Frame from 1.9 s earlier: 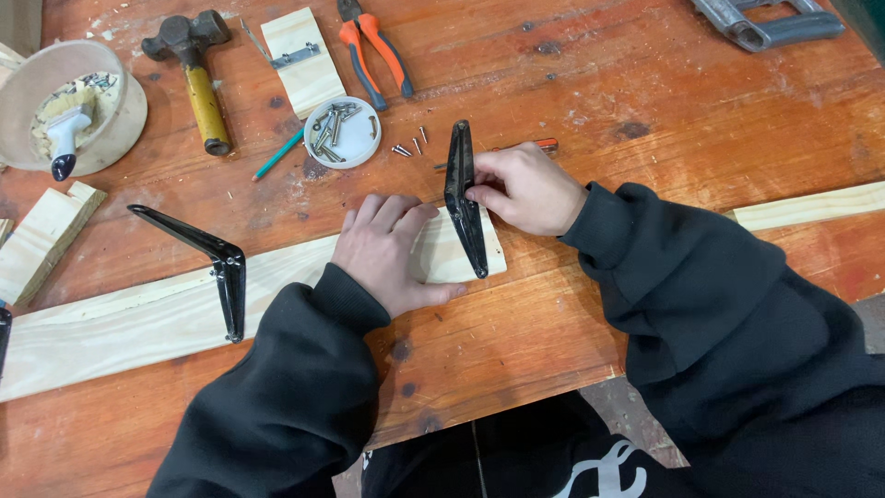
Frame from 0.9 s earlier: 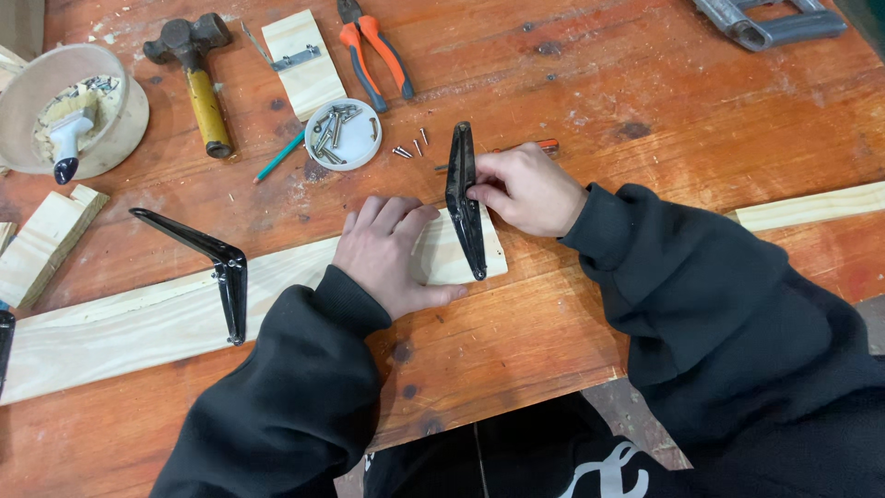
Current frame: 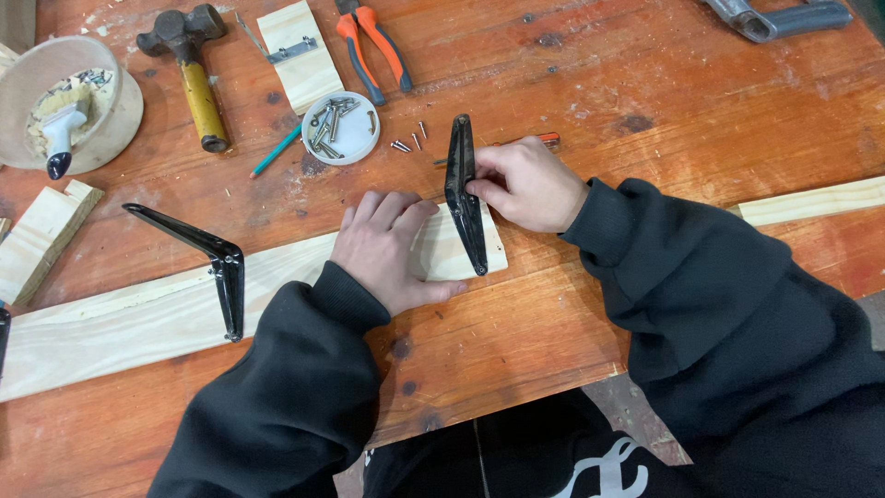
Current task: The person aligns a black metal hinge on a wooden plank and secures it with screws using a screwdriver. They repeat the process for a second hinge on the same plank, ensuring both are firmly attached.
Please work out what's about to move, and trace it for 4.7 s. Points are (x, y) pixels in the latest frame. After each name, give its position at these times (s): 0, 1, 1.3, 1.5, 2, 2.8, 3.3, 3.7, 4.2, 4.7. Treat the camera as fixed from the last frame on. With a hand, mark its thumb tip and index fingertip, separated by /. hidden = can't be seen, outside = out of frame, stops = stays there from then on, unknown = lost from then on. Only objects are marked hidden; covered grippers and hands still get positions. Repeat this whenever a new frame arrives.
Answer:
small silver screw: (423, 129) (423, 129) (425, 127) (437, 157) (484, 270) stops
right hand: (472, 183)/(469, 183) (447, 117)/(441, 107) (429, 131)/(426, 120) (452, 111)/(447, 105) (490, 271)/(487, 269) (488, 263)/(490, 266) (488, 263)/(488, 267) (487, 271)/(493, 270) (486, 270)/(489, 271) (496, 248)/(504, 233)

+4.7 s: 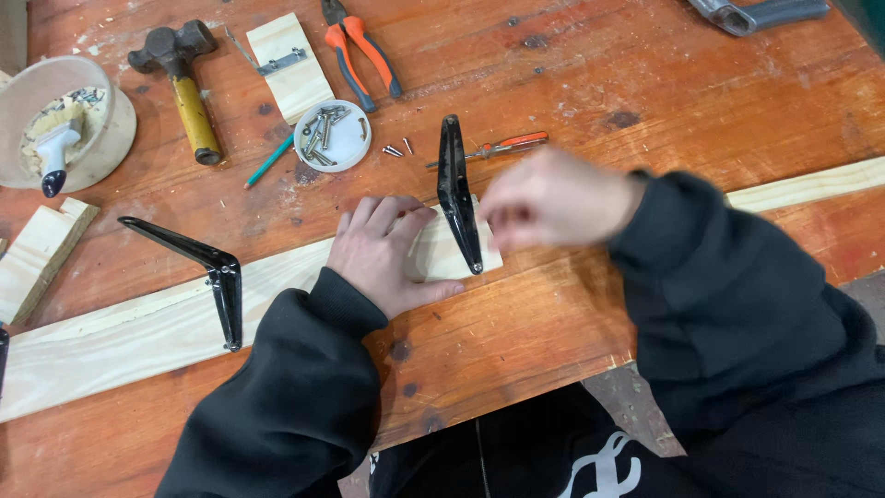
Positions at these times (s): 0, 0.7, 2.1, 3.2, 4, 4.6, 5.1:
orange-handled screwdriver: (495, 148) (549, 82) (500, 232) (501, 249) (500, 243) hidden hidden
left hand: (458, 288)/(431, 217) (465, 279)/(451, 231) (479, 270)/(471, 260) (477, 278)/(468, 246) (476, 279)/(466, 249) stops
right hand: (489, 246)/(496, 231) (557, 70)/(572, 28) (490, 258)/(503, 206) (502, 272)/(500, 237) (520, 263)/(523, 257) (533, 251)/(518, 252) (542, 233)/(508, 242)

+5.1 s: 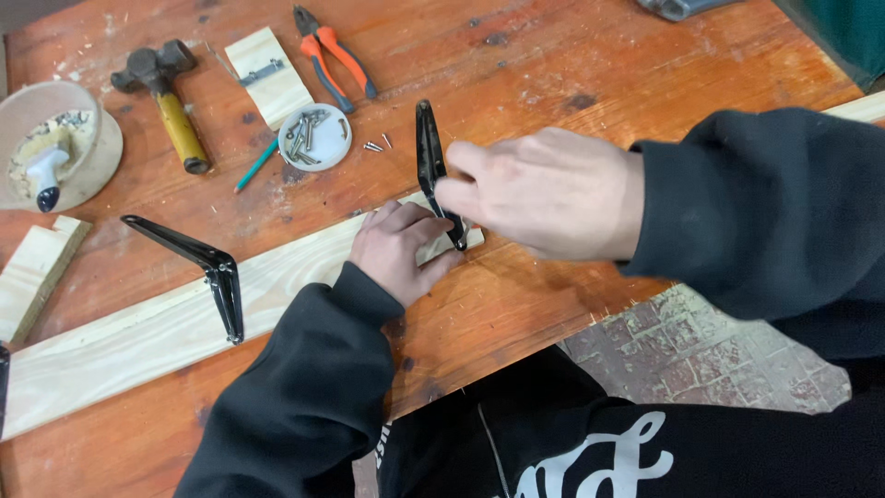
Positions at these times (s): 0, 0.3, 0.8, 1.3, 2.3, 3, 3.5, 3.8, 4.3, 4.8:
orange-handled screwdriver: hidden hidden hidden (515, 123) hidden (468, 115) stops
small silver screw: (387, 140) (387, 140) (387, 140) (387, 140) (395, 135) (448, 172) stops
left hand: (460, 255)/(451, 226) (461, 252)/(451, 224) (454, 249)/(449, 226) (427, 223)/(415, 208) (438, 221)/(408, 189) (447, 213)/(416, 183) stops
right hand: (515, 190)/(485, 199) (491, 195)/(480, 194) (479, 253)/(495, 268) (532, 126)/(541, 125) (397, 137)/(400, 138) (453, 170)/(448, 166) (449, 170)/(440, 174) stops

